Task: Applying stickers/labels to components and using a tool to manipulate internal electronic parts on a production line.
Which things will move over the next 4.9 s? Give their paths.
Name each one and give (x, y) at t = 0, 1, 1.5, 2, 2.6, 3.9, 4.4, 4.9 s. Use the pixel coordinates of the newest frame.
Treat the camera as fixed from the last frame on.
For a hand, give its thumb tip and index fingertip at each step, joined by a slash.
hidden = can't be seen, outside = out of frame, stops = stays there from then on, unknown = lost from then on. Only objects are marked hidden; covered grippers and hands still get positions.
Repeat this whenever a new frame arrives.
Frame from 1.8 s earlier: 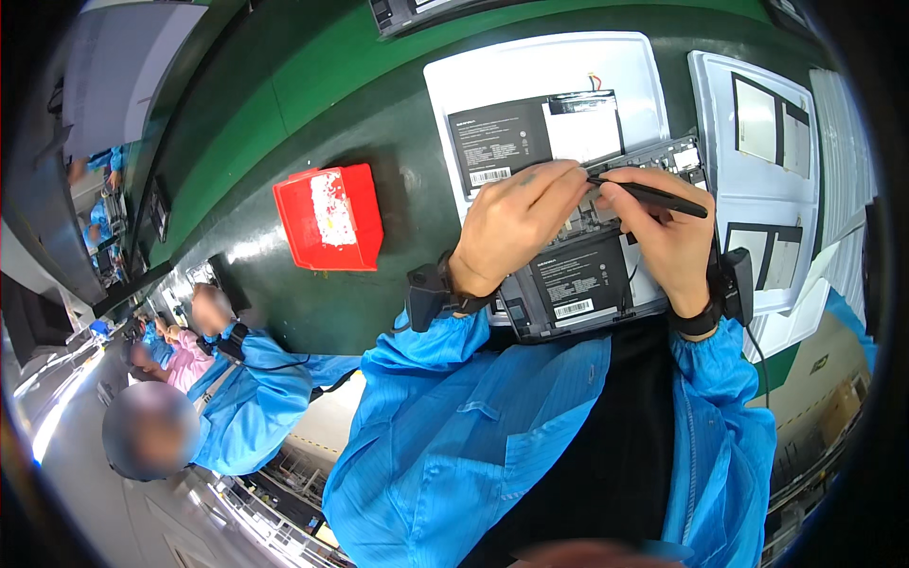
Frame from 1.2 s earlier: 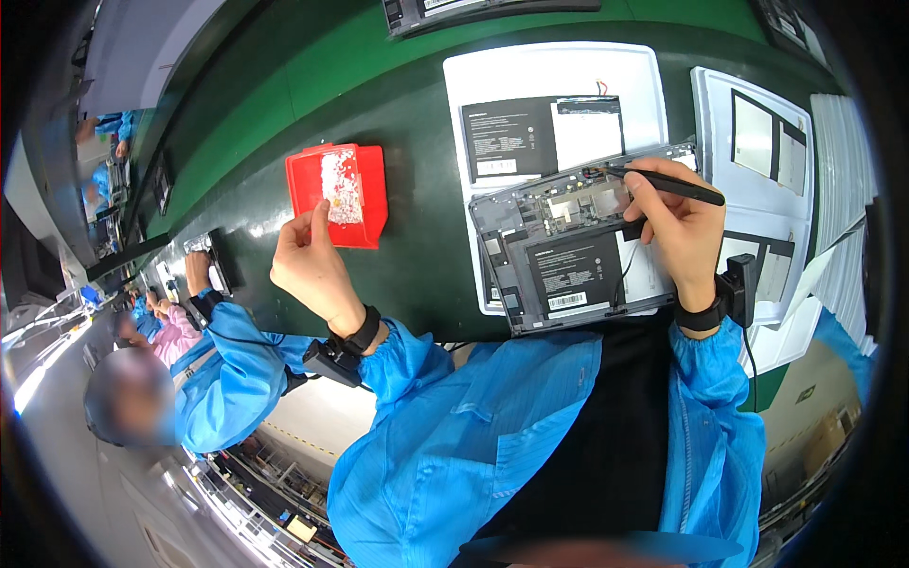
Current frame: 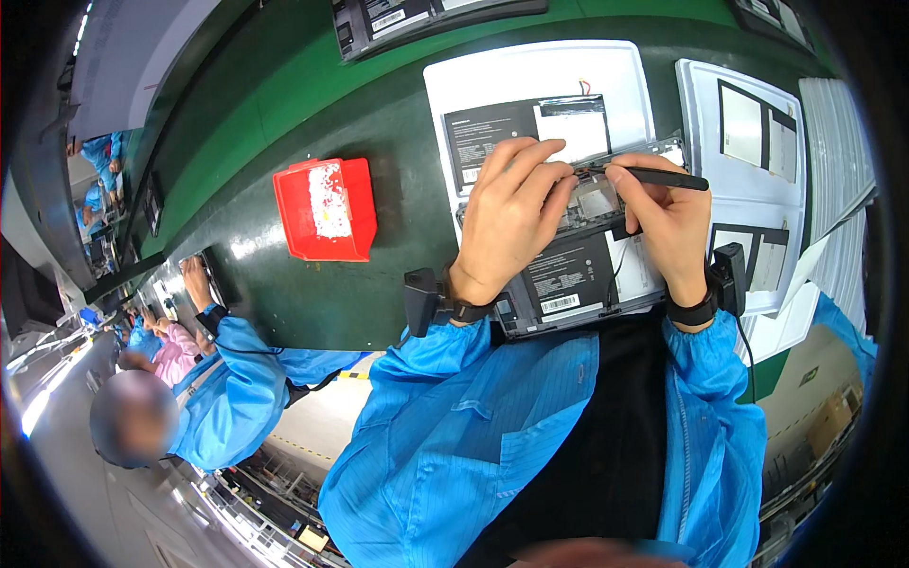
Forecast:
black tweezers: (653, 176) (649, 174) (647, 173) (655, 170) (631, 182) (776, 228) (752, 258) (743, 256)
open tablet chassis with battery: (579, 243) (579, 243) (579, 243) (579, 243) (579, 243) (562, 96) outside outside
open tablet chassis with battery: (430, 17) (430, 17) (430, 17) (430, 17) (430, 17) (430, 17) (341, 21) (295, 44)
left hand: (565, 184)/(563, 171) (570, 183)/(564, 171) (564, 179)/(557, 167) (576, 206)/(577, 175) (571, 210)/(572, 179) (426, 109)/(423, 83) outside (220, 70)/(234, 82)
right hand: (615, 176)/(612, 162) (612, 175)/(610, 162) (610, 173)/(609, 159) (616, 172)/(615, 157) (598, 184)/(594, 169) (768, 231)/(762, 202) (739, 253)/(740, 231) (728, 251)/(726, 231)

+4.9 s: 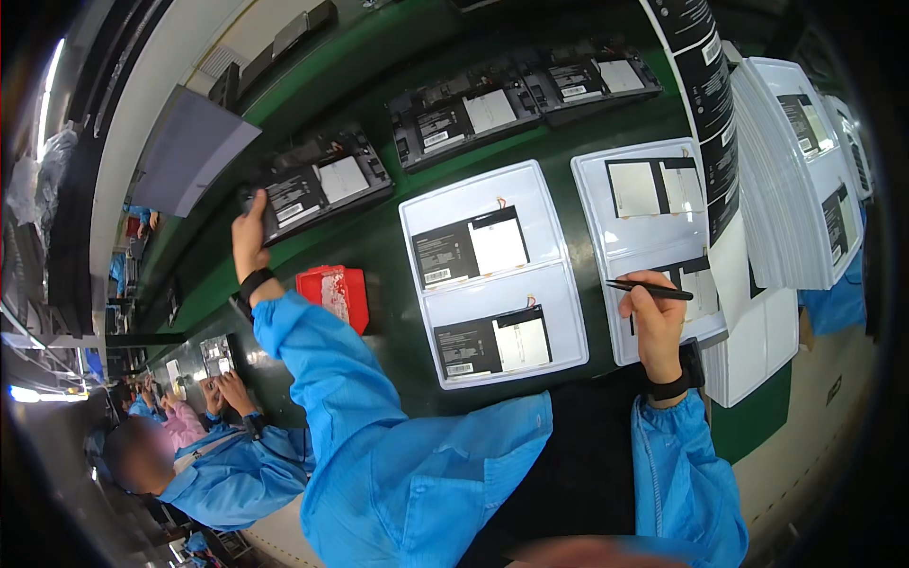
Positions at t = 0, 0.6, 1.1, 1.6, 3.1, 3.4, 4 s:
black tweezers: (650, 288) (620, 276) (580, 259) (558, 275) (570, 268) stops
open tablet chassis with battery: (315, 185) (522, 323) stops
left hand: (264, 193)/(271, 205) (459, 335)/(454, 341) (520, 274)/(519, 258) (507, 282)/(507, 267) (328, 306)/(324, 300) (462, 295)/(454, 270) (509, 281)/(509, 268)
right hand: (634, 289)/(629, 275) (598, 280)/(594, 258) (551, 268)/(552, 248) (534, 278)/(538, 267) (544, 272)/(546, 262) stops

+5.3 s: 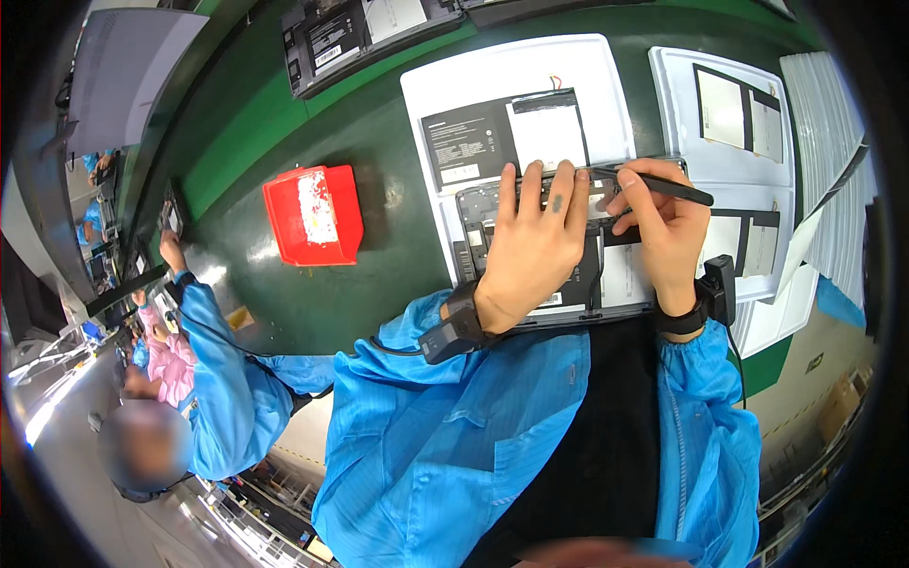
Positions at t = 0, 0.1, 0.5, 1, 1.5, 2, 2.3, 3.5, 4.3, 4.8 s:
black tweezers: (656, 183) (645, 185) (627, 191) (637, 180) (729, 223) (704, 223) (703, 226) (755, 268) (639, 237) (635, 238)
open tablet chassis with battery: (575, 246) (575, 246) (575, 246) (575, 246) (577, 244) (302, 63) (294, 65) stops
open tablet chassis with battery: (547, 7) (547, 7) (547, 7) (547, 7) (547, 7) (547, 7) outside (596, 281) (567, 270) (567, 270)
left hand: (562, 218)/(578, 177) (559, 218)/(576, 177) (545, 220)/(573, 181) (536, 217)/(553, 184) (457, 259)/(441, 222) (220, 111)/(216, 100) outside (607, 255)/(579, 201) (568, 225)/(573, 211) (568, 225)/(570, 212)
right hand: (621, 180)/(621, 165) (614, 185)/(613, 168) (597, 190)/(598, 175) (613, 187)/(614, 172) (726, 218)/(716, 196) (691, 223)/(686, 204) (682, 223)/(681, 208) (744, 277)/(747, 248) (605, 237)/(609, 217) (601, 238)/(606, 217)

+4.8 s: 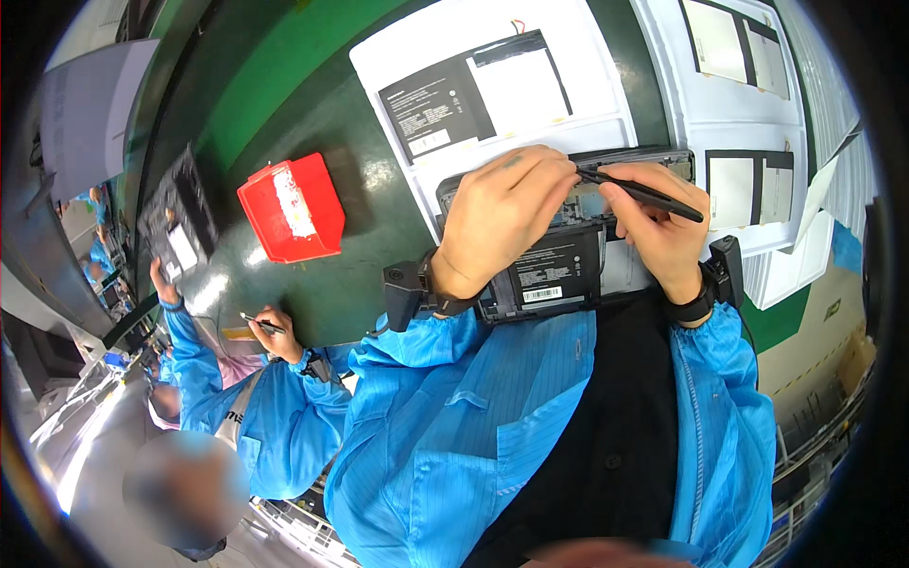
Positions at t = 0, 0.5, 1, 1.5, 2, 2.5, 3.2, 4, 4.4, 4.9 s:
black tweezers: (642, 192) (645, 189) (642, 186) (646, 187) (658, 183) (657, 185) (659, 177) (653, 177) (651, 174) (665, 177)
left hand: (567, 183)/(568, 170) (568, 182)/(567, 167) (568, 182)/(567, 168) (558, 183)/(566, 165) (293, 207)/(285, 200) (557, 186)/(558, 165) (563, 182)/(563, 168) (558, 173)/(560, 161) (548, 199)/(573, 174) (557, 201)/(579, 171)
right hand: (606, 194)/(608, 171) (608, 190)/(609, 169) (604, 189)/(604, 168) (606, 194)/(606, 173) (624, 184)/(626, 164) (623, 183)/(625, 166) (623, 174)/(624, 161) (616, 175)/(615, 163) (614, 172)/(615, 158) (622, 173)/(624, 158)

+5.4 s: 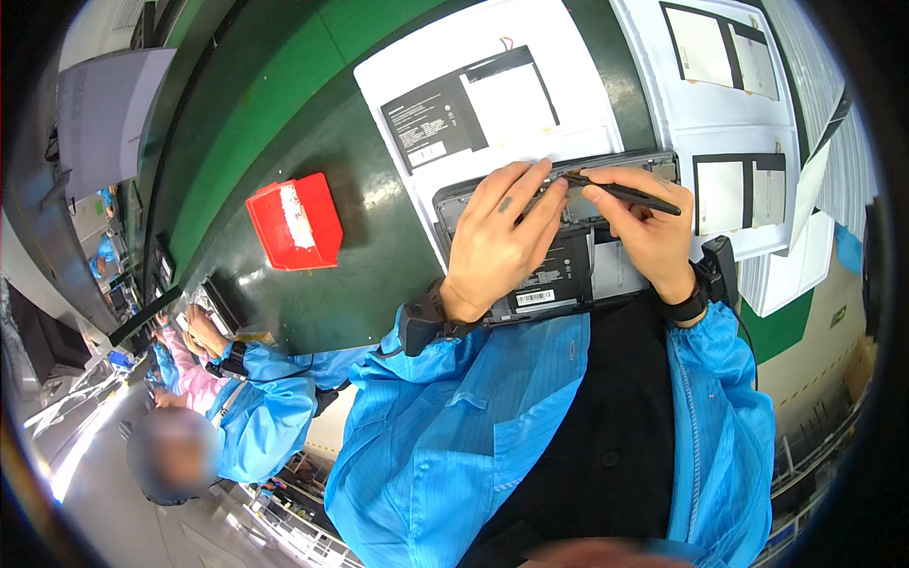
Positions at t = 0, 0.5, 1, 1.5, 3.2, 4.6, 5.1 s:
black tweezers: (623, 193) (634, 185) (675, 188) (677, 226) (674, 463) (710, 173) (689, 172)
open tablet chassis with battery: (561, 237) (561, 237) (564, 247) (564, 246) (274, 63) stops
open tablet chassis with battery: hidden hidden hidden outside outside (640, 221) (632, 219)
left hand: (551, 207)/(562, 182) (551, 206)/(560, 181) (447, 229)/(433, 220) (477, 249)/(434, 199) outside (638, 155)/(637, 144) (625, 165)/(625, 152)
right hand: (593, 195)/(593, 178) (598, 186)/(599, 172) (636, 192)/(640, 173) (649, 223)/(652, 214) (826, 311)/(845, 309) (685, 173)/(685, 146) (663, 169)/(664, 149)

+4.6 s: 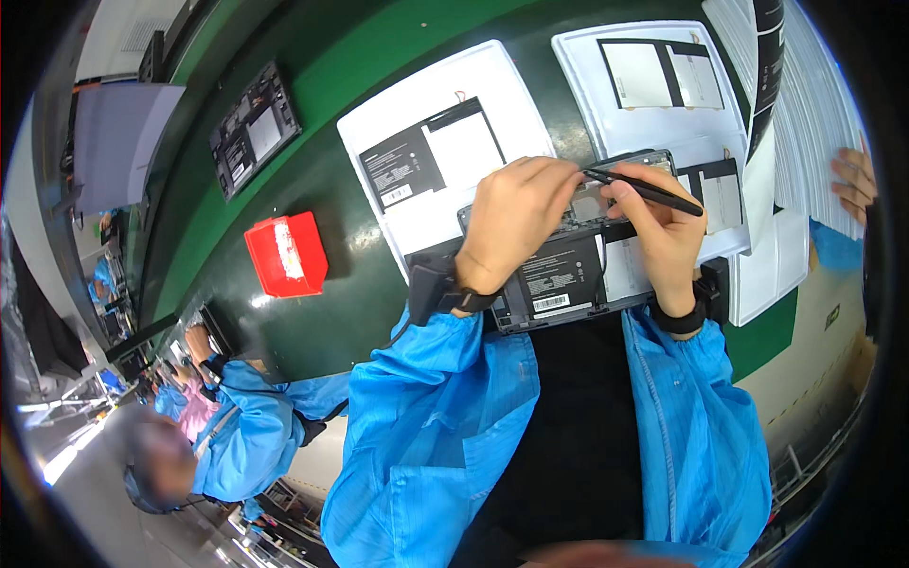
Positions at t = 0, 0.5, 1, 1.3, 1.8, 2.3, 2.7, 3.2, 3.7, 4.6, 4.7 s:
black tweezers: (643, 190) (624, 192) (625, 192) (623, 196) (625, 196) (626, 196) (639, 192) (647, 183) (649, 181) (641, 179) (641, 179)
right hand: (617, 194)/(616, 168) (598, 193)/(599, 174) (597, 193)/(598, 176) (595, 194)/(596, 178) (597, 195)/(598, 178) (596, 197)/(596, 184) (609, 192)/(609, 176) (615, 181)/(613, 167) stops

